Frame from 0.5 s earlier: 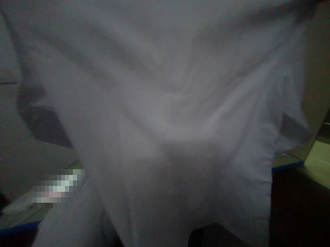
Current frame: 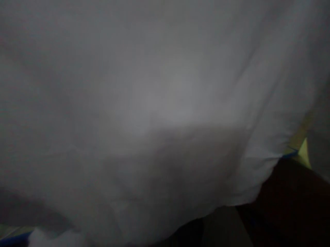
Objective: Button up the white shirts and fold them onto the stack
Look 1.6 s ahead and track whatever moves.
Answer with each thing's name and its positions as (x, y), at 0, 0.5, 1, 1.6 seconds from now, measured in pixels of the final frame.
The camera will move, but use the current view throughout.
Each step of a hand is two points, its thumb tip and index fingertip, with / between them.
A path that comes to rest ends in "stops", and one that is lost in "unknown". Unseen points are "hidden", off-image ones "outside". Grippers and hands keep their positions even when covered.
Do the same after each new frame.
white long-sleeved shirt: hidden (180, 167) (183, 140) (188, 133)

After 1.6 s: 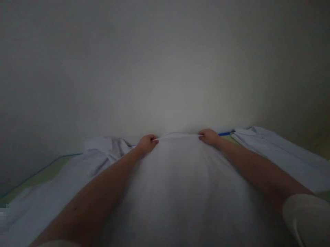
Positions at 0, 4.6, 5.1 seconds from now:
white long-sleeved shirt: (183, 196) (188, 87) (160, 98)
left hand: (158, 144)/(156, 145) outside unknown
right hand: (200, 141)/(200, 139) outside outside

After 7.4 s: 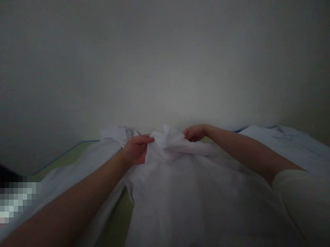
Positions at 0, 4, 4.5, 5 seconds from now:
white long-sleeved shirt: (204, 196) (231, 222) (209, 200) (205, 208)
left hand: (153, 142)/(167, 138) (149, 156)/(153, 146) (134, 156)/(135, 155) (148, 133)/(143, 139)
right hand: (186, 143)/(183, 145) (283, 148)/(279, 145) (245, 141)/(245, 134) (197, 157)/(195, 149)

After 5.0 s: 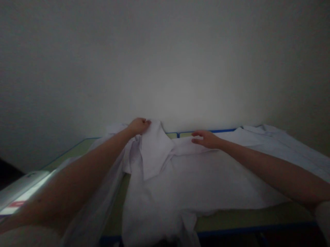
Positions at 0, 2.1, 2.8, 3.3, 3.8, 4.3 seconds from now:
white long-sleeved shirt: (199, 178) (203, 193) (199, 194) (190, 198) (193, 192) (190, 191)
left hand: (152, 123)/(148, 129) (135, 161)/(141, 158) (154, 178)/(157, 179) (161, 165)/(157, 167) (154, 157)/(154, 154) (148, 155)/(148, 148)
right hand: (192, 141)/(192, 136) outside (158, 214)/(153, 192) (278, 231)/(268, 228) (252, 139)/(247, 136) (235, 148)/(233, 138)

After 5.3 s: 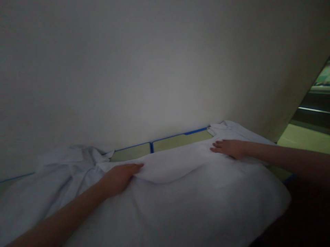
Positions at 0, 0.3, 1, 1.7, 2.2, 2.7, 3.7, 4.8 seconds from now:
white long-sleeved shirt: (178, 202) (180, 192) (182, 186) (181, 181) (179, 187) (179, 180) (171, 181) (174, 182)
left hand: (132, 176)/(143, 167) (144, 159)/(147, 157) unknown
right hand: (229, 156)/(212, 151) (217, 132)/(214, 133) (218, 131)/(213, 130) (217, 140)/(210, 130) (144, 186)/(144, 168) (189, 145)/(185, 141) (175, 138)/(177, 137) (202, 136)/(201, 128)

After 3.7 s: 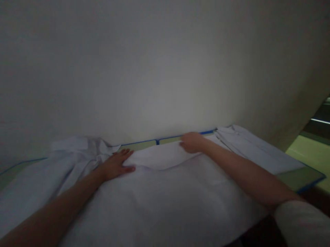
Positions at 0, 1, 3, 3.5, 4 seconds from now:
white long-sleeved shirt: (170, 196) (172, 197) (169, 203) (168, 188) (167, 174)
right hand: (179, 147)/(181, 146) (206, 147)/(205, 139) (294, 224)/(278, 215) (265, 170)/(259, 168) (231, 157)/(227, 151)

